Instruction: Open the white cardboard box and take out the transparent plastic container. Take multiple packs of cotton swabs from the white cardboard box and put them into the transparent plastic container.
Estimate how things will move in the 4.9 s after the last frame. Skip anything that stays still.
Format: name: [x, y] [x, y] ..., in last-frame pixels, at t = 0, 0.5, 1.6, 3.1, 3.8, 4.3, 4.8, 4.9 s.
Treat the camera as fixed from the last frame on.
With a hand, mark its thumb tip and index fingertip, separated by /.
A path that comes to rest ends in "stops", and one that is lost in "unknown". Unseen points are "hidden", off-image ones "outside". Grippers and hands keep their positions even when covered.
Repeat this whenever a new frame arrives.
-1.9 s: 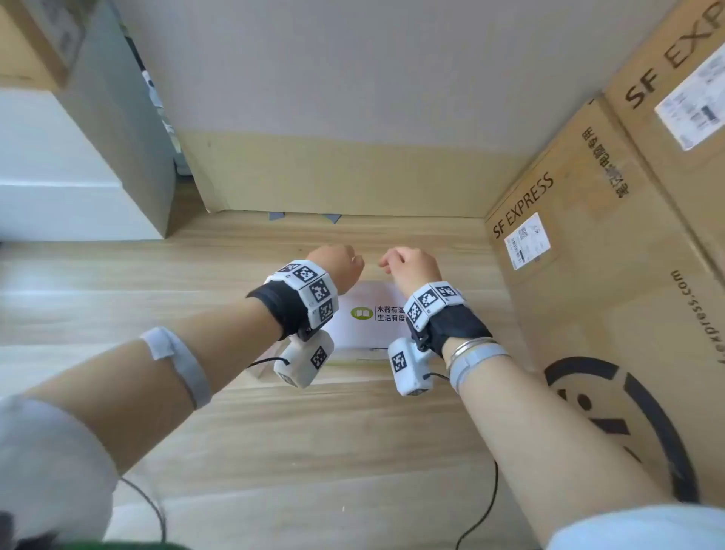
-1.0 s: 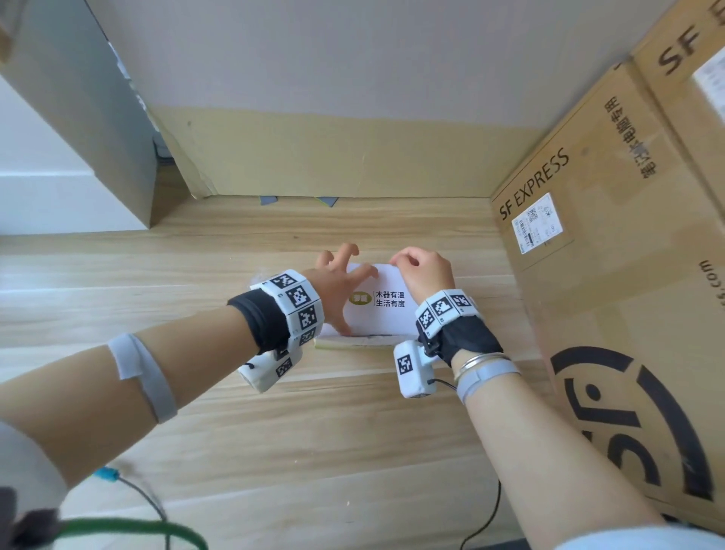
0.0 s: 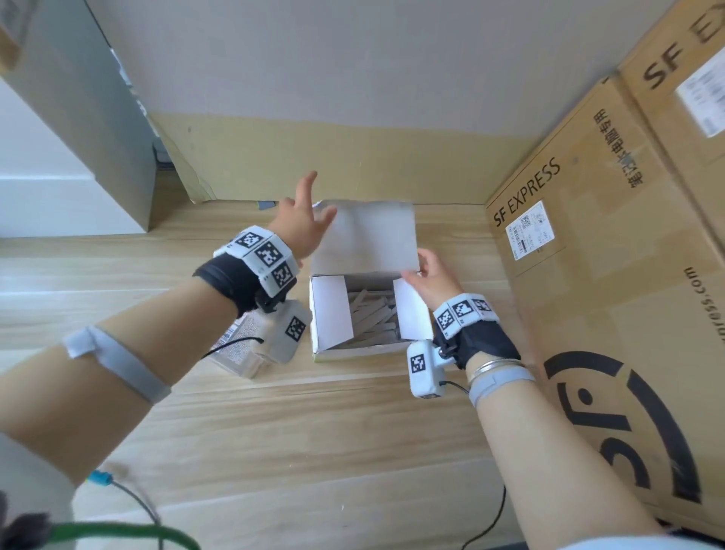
white cardboard box: [367, 308] [366, 309] [387, 305] [392, 304] [392, 304] [392, 304] [396, 302] [399, 295]
transparent plastic container: [241, 344] [241, 344] [241, 344] [248, 306] [256, 305] stops
left hand: [336, 208]/[317, 175] [346, 284]/[345, 260] [331, 295]/[330, 288] [240, 243]/[228, 231] [272, 263]/[259, 235] [350, 298]/[349, 255] [333, 301]/[330, 241] [337, 301]/[332, 240]
right hand: [402, 271]/[416, 250] [391, 307]/[412, 242] [446, 298]/[445, 277] [277, 254]/[288, 255] [317, 280]/[297, 283] [382, 284]/[364, 292] [378, 298]/[367, 284] [374, 300]/[367, 282]

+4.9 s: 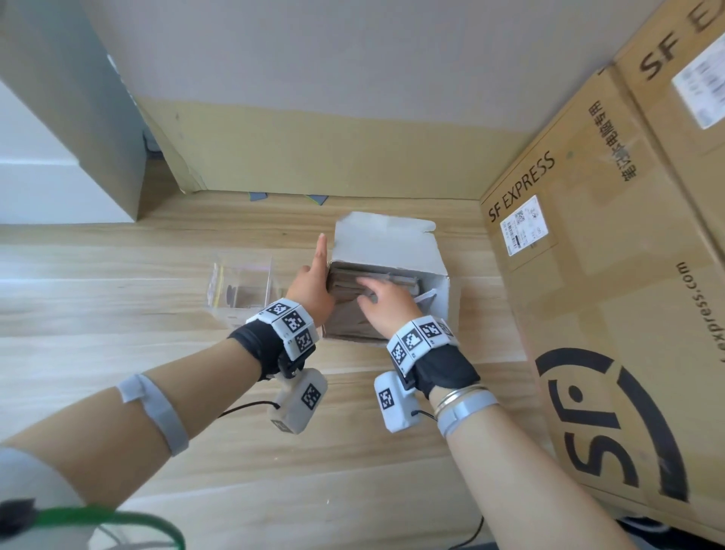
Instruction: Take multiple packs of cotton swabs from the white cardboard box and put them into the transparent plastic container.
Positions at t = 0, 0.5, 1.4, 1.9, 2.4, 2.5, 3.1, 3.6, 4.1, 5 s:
white cardboard box: [387, 288] [387, 282] [388, 284] [388, 282] [387, 278] [385, 275] [376, 292] stops
bunch of wrapped cotton swabs: hidden hidden hidden hidden [355, 301] [353, 297] [366, 266] [305, 236] [245, 235] [248, 285]
left hand: [325, 293]/[321, 231] [318, 301]/[332, 253] [317, 305]/[328, 256] [317, 302]/[326, 252] [317, 298]/[321, 250] [313, 293]/[314, 251] [315, 284]/[314, 252] [239, 250]/[249, 220] [217, 257]/[234, 254] [235, 257]/[250, 239]
right hand: [362, 292]/[357, 274] [367, 313]/[364, 306] [367, 324]/[358, 297] [364, 325]/[361, 318] [364, 313]/[356, 308] [359, 306]/[352, 306] [340, 256]/[353, 274] [287, 207]/[298, 232] [232, 205]/[233, 236] [288, 242]/[290, 250]

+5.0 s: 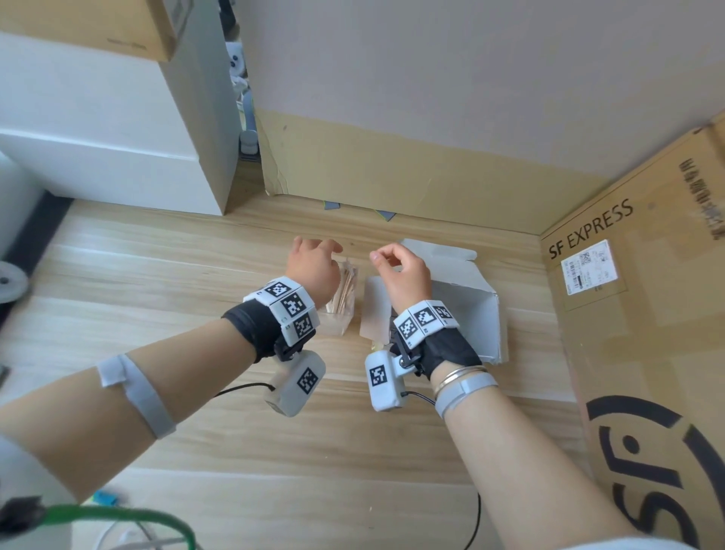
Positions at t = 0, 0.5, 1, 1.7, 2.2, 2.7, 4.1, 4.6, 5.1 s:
bunch of wrapped cotton swabs: hidden hidden hidden hidden [415, 318] [425, 307] [368, 242] [340, 271] [337, 281]
left hand: [324, 261]/[336, 246] [398, 285]/[407, 257] [388, 303]/[389, 279] [393, 319]/[398, 280] [393, 322]/[400, 279] [390, 316]/[388, 278] [315, 262]/[324, 247] [307, 265]/[314, 261] [311, 271]/[332, 257]
right hand: [374, 254]/[373, 262] [420, 276]/[417, 283] [435, 302]/[422, 300] [426, 330]/[426, 308] [425, 323]/[425, 316] [406, 308]/[414, 296] [347, 202]/[353, 228] [318, 260]/[335, 249] [328, 278]/[323, 282]

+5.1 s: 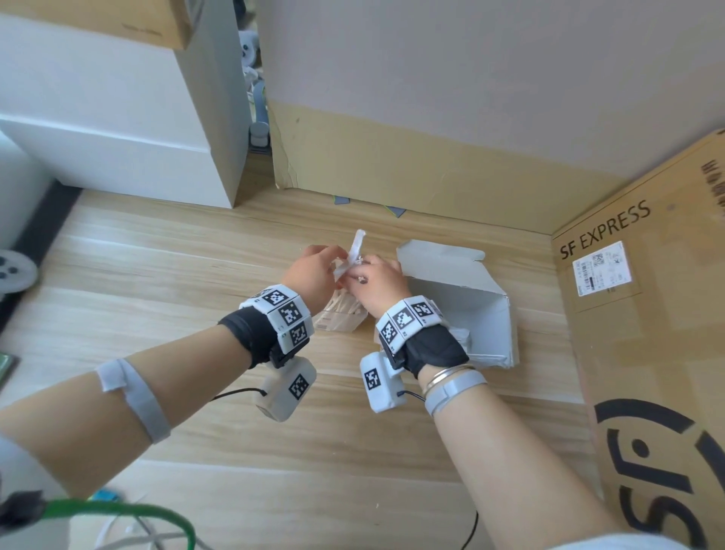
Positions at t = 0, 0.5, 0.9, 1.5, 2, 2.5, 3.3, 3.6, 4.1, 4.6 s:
bunch of wrapped cotton swabs: hidden hidden hidden hidden hidden hidden [425, 309] [436, 306] [455, 289] [421, 261]
left hand: [323, 267]/[343, 253] [323, 262]/[333, 251] [333, 266]/[352, 246] [410, 301]/[416, 259] [400, 304]/[402, 246] [390, 316]/[408, 266] [393, 314]/[401, 276] [392, 308]/[392, 274] [396, 304]/[405, 265] [366, 270]/[369, 255]
right hand: [340, 275]/[334, 278] [336, 264]/[344, 262] [364, 257]/[370, 285] [439, 281]/[440, 309] [438, 306]/[429, 304] [422, 338]/[421, 321] [425, 328]/[425, 321] [416, 312]/[435, 324] [433, 271]/[442, 291] [403, 234]/[410, 260]

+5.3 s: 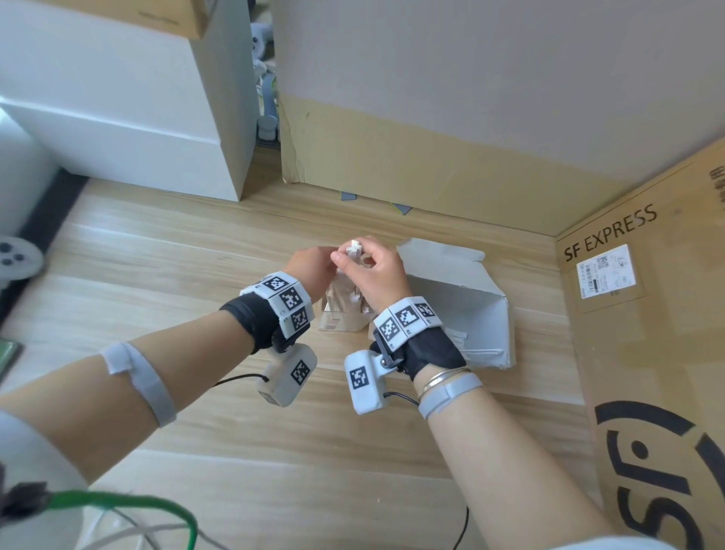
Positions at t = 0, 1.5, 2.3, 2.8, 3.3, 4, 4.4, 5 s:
white cardboard box: [453, 313] [453, 313] [467, 314] [468, 322] [470, 324] [472, 322] [474, 321] [450, 330]
bunch of wrapped cotton swabs: hidden hidden hidden hidden hidden [406, 343] [430, 325] [461, 314]
left hand: [336, 259]/[336, 264] [410, 294]/[415, 254] [403, 299]/[411, 255] [399, 307]/[415, 254] [400, 307]/[413, 255] [399, 305]/[416, 252] [405, 298]/[416, 256] [394, 306]/[416, 274]
right hand: [334, 254]/[334, 257] [432, 291]/[421, 300] [438, 312]/[435, 300] [431, 328]/[432, 316] [420, 332]/[423, 315] [418, 342]/[421, 341] [410, 341]/[411, 328] [438, 299]/[441, 308]

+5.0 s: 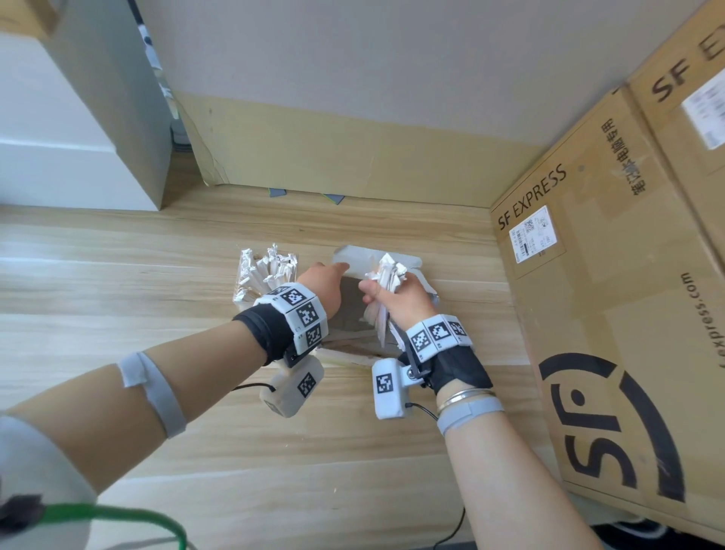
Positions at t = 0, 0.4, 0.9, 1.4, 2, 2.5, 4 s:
bunch of wrapped cotton swabs: [384, 293] [378, 270] [387, 266] [390, 276] [369, 258] [297, 218] [273, 270]
left hand: [323, 294]/[344, 260] [315, 270]/[347, 245] [376, 320]/[377, 255] [387, 285]/[380, 281] [317, 265]/[327, 243] [263, 261]/[277, 245] [255, 259]/[266, 259]
right hand: [360, 280]/[363, 290] [361, 243]/[369, 280] [377, 240]/[376, 276] [372, 245]/[371, 270] [358, 224]/[357, 257] [288, 177]/[286, 213] [254, 254]/[259, 250]

